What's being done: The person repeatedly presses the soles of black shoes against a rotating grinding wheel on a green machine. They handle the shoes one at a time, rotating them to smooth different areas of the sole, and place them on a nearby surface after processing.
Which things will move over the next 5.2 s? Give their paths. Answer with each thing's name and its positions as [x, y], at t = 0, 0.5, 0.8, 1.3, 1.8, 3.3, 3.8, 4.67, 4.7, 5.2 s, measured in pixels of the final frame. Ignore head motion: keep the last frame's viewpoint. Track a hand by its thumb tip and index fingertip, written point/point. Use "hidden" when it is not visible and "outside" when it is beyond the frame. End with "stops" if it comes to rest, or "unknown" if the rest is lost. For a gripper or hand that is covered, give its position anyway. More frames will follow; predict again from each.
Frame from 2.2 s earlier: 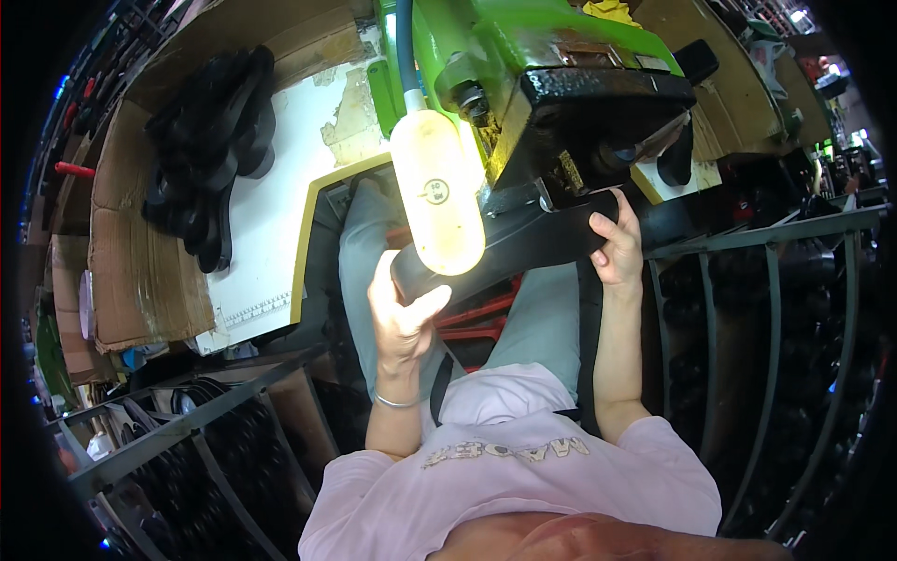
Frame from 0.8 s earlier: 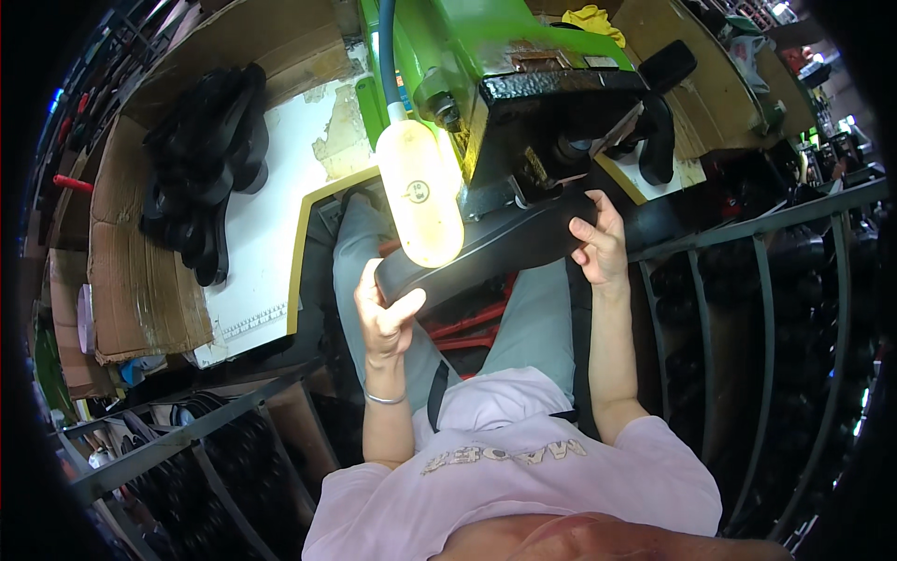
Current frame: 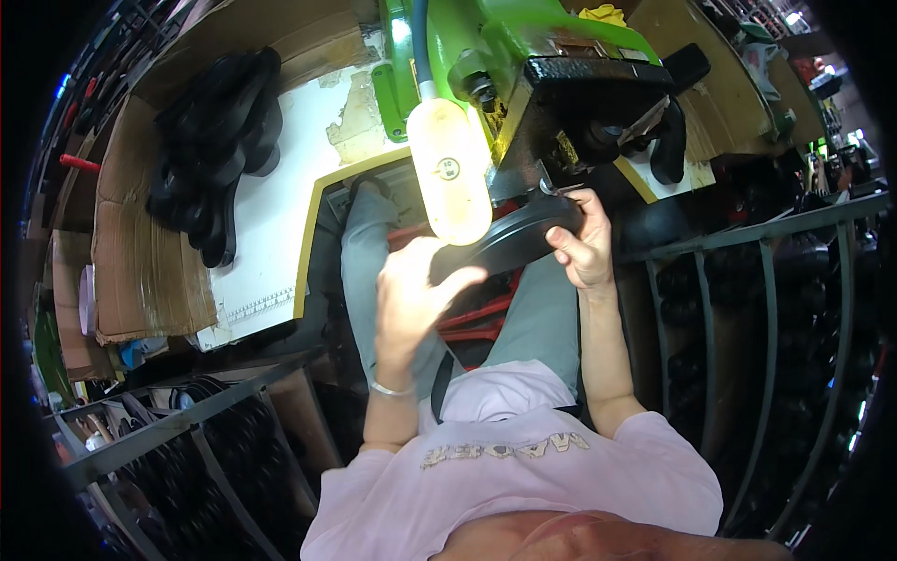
black shoe sole: [484, 247] [491, 241] [503, 236] [486, 243] [466, 255] [534, 257] [532, 229] [537, 217] [538, 217] [530, 216]
left hand: [474, 271]/[446, 253] [486, 240]/[461, 236] [499, 238]/[472, 228] [452, 254]/[431, 258] [448, 273]/[435, 276] [507, 253]/[494, 242] [465, 246]/[446, 229] [468, 248]/[455, 232] [463, 249]/[449, 234] [471, 242]/[448, 237]
right hand: [549, 229]/[564, 202] [551, 215]/[562, 197] [566, 209]/[576, 192] [524, 233]/[539, 205] [485, 244]/[505, 213] [585, 271]/[586, 250] [609, 198]/[613, 164] [614, 190]/[623, 144] [611, 195]/[621, 147] [597, 198]/[610, 150]

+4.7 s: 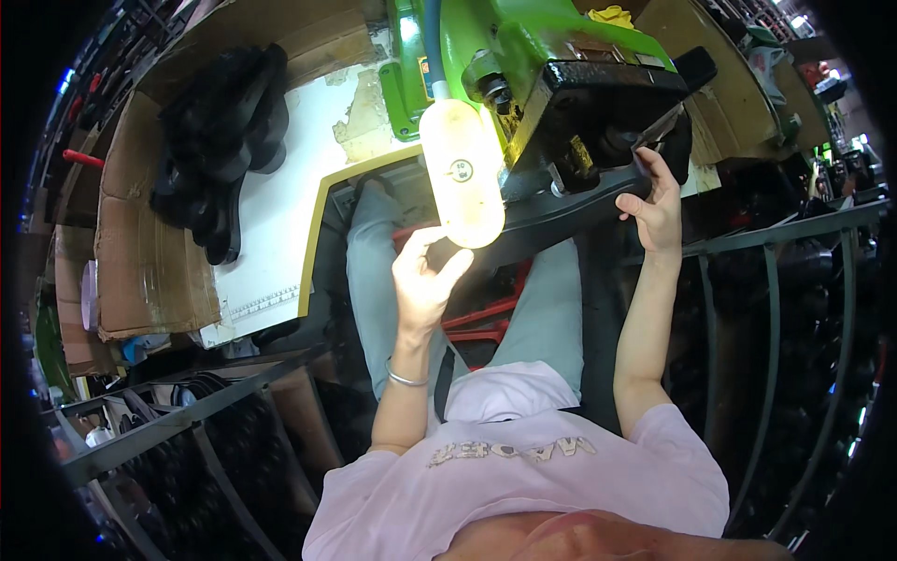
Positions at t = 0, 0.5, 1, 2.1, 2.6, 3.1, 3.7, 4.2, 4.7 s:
black shoe sole: [544, 219] [541, 223] [513, 239] [501, 243] [474, 263] [806, 200] [682, 139] stops
black shoe sole: hidden hidden hidden hidden hidden hidden [238, 112] [220, 130] [485, 275]
left hand: [469, 251]/[455, 235] [477, 243]/[454, 238] [495, 258]/[460, 237] [471, 264]/[437, 230] [449, 287]/[424, 274] [413, 317]/[405, 305] [234, 155]/[203, 124] [237, 152]/[202, 149] [491, 291]/[459, 270]
right hand: [617, 197]/[627, 149] [603, 200]/[616, 153] [564, 232]/[588, 176] [515, 249]/[539, 207] [465, 267]/[514, 215] [733, 261]/[760, 251] [700, 195]/[699, 163] [646, 227]/[653, 199] [509, 310]/[509, 278]

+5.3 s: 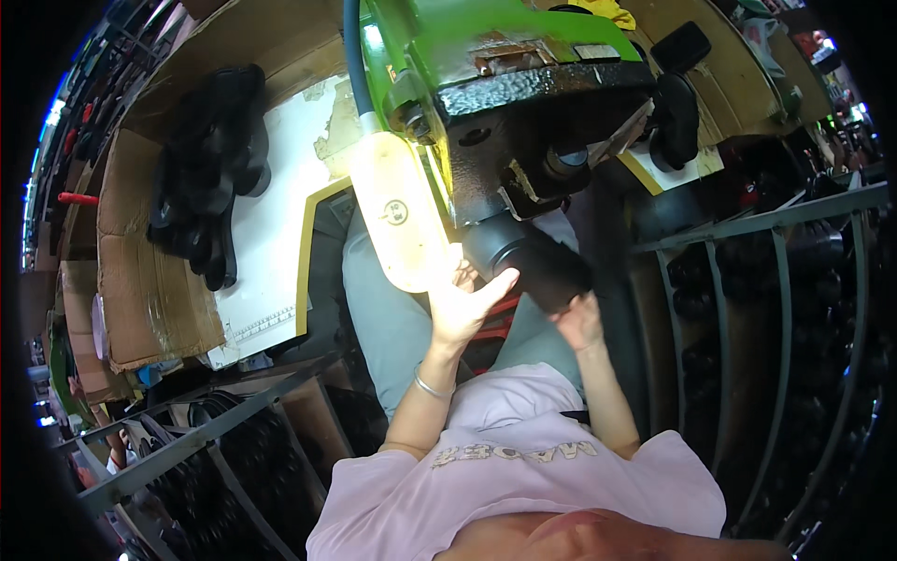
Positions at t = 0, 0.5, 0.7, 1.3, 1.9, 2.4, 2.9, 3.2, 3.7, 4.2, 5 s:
black shoe sole: [527, 261] [525, 239] [505, 244] [500, 242] [451, 274] [485, 249] [484, 251] [480, 250] [467, 251] [491, 250] [504, 265]
left hand: [514, 276]/[491, 253] [475, 285]/[445, 240] [445, 294]/[415, 263] [432, 279]/[406, 256] [405, 326]/[392, 305] [469, 268]/[439, 246] [494, 247]/[461, 245] [474, 247]/[448, 244] [437, 275]/[427, 261] [485, 240]/[467, 247] [495, 256]/[481, 250]
right hand: [570, 296]/[568, 271] [606, 200]/[615, 170] [586, 209]/[600, 179] [579, 217]/[598, 189] [506, 243]/[528, 208] [550, 214]/[567, 192] [552, 218]/[569, 196] [536, 223]/[551, 197] [492, 248]/[514, 221] [526, 236]/[538, 214] [527, 322]/[517, 289]

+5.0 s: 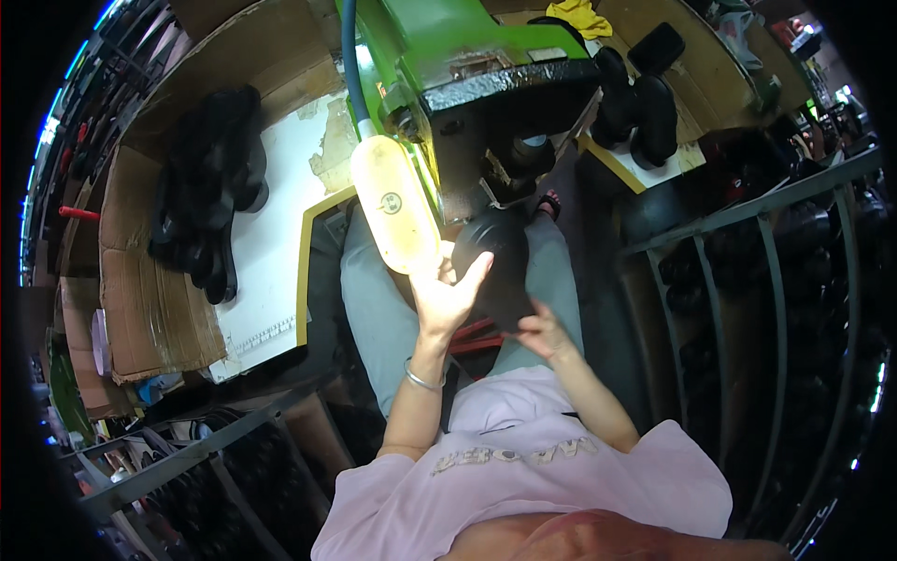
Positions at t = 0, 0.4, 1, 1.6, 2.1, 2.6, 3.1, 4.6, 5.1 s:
black shoe sole: [496, 269] [553, 235] [483, 245] [537, 203] [493, 234] [504, 226] [456, 272] [449, 272] [473, 270]
left hand: [486, 258]/[473, 253] [513, 253]/[494, 230] [425, 278]/[411, 262] [492, 237]/[473, 233] [439, 274]/[424, 261] [464, 249]/[439, 237] [409, 284]/[380, 301] [450, 296]/[431, 300] [445, 298]/[418, 287]
right hand: [522, 325]/[511, 294] [623, 223]/[626, 197] [568, 203]/[575, 155] [625, 173]/[639, 131] [569, 204]/[581, 149] [572, 197]/[582, 142] [515, 240]/[527, 182] [464, 276]/[498, 219] [534, 260]/[551, 206]

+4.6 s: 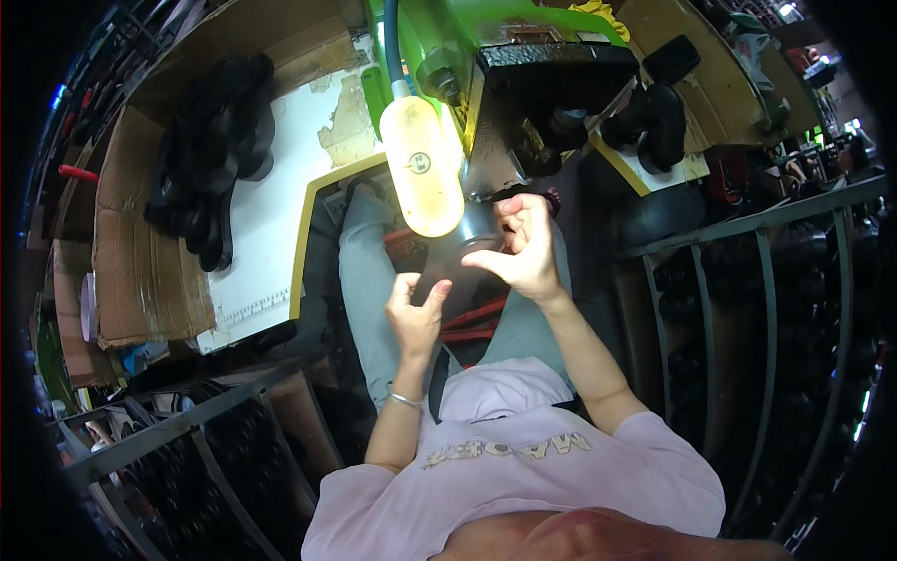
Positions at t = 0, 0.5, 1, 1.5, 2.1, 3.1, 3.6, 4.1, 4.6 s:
black shoe sole: [454, 252] [486, 247] [484, 228] [449, 250] [722, 202] [666, 123] stops
black shoe sole: hidden hidden hidden hidden hidden [262, 128] [416, 292] [502, 260] [549, 221]
left hand: [449, 280]/[429, 284] [445, 281]/[419, 267] [434, 249]/[410, 235] [402, 275]/[378, 260] [319, 229]/[303, 220] [257, 159]/[234, 144] [427, 314]/[399, 286] [514, 246]/[500, 226] [510, 254]/[489, 222]
right hand: [466, 260]/[505, 206] [537, 249]/[558, 198] [543, 215]/[555, 174] [505, 249]/[524, 205] [721, 247]/[757, 249] [575, 272]/[571, 246] [489, 295]/[513, 217] [502, 329]/[499, 297] [629, 186]/[631, 167]

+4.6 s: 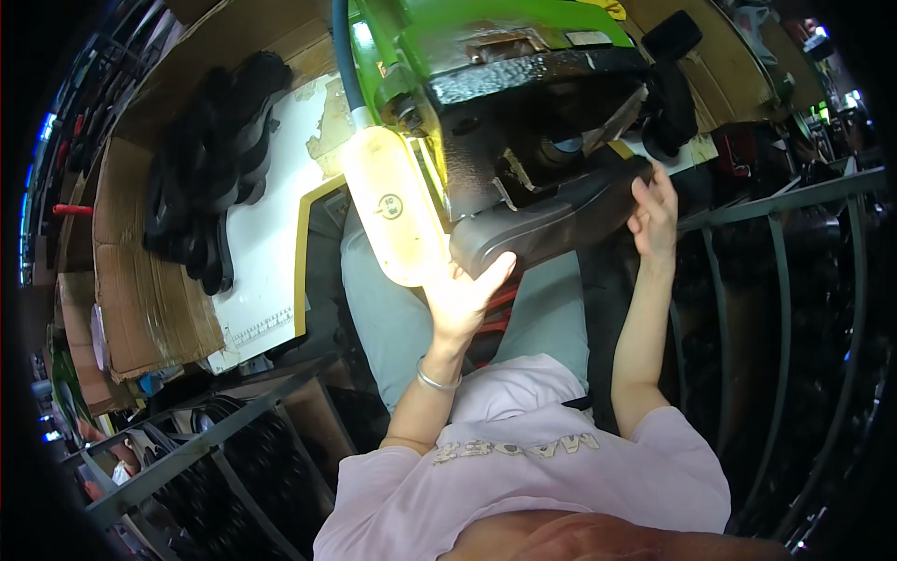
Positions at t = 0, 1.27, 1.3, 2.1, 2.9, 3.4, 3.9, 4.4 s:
black shoe sole: [552, 222] [521, 225] [521, 225] [435, 271] [433, 275] [484, 254] [469, 251] [456, 246]
left hand: [512, 263]/[488, 229] [461, 282]/[430, 241] [465, 281]/[432, 240] [355, 306]/[342, 277] [343, 299]/[336, 277] [440, 250]/[441, 241] [404, 246]/[405, 243] [451, 255]/[426, 237]
right hand: [636, 179]/[638, 157] [608, 165]/[618, 132] [611, 166]/[622, 133] [513, 214]/[526, 181] [515, 217]/[524, 187] [546, 233]/[558, 202] [531, 230]/[543, 198] [505, 219]/[517, 188]

